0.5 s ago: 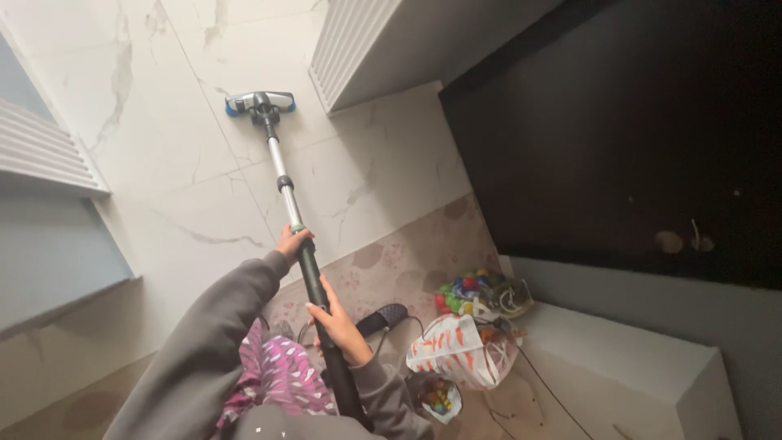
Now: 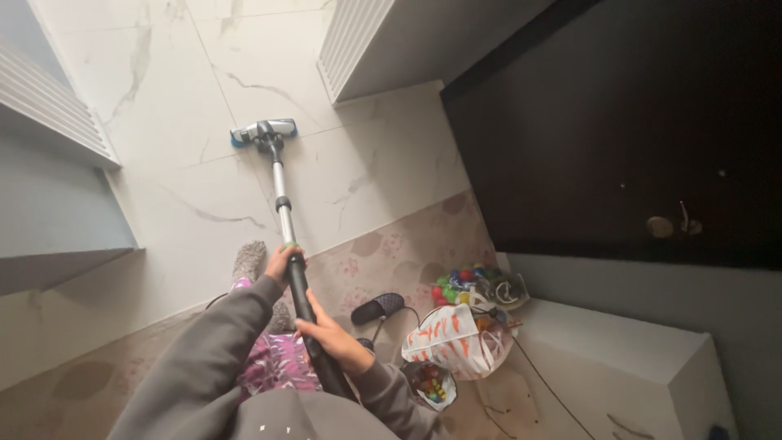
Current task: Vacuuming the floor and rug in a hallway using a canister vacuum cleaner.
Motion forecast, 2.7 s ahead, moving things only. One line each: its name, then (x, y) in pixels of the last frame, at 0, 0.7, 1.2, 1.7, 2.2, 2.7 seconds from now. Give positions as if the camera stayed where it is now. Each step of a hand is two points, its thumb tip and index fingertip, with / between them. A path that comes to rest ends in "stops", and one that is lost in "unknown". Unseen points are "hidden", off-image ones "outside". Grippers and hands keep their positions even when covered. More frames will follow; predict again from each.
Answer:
vacuum cleaner wand with floor head: (287, 227) (271, 136) (292, 119) (321, 210) (280, 276) (195, 280)
left hand: (300, 249)/(298, 246) (288, 161)/(280, 158) (312, 151)/(299, 143) (338, 232)/(329, 225) (303, 287)/(296, 282) (233, 291)/(228, 289)
right hand: (298, 330)/(308, 292) (289, 200)/(297, 185) (312, 178)/(317, 167) (341, 288)/(347, 268) (311, 377)/(309, 344) (223, 392)/(223, 355)

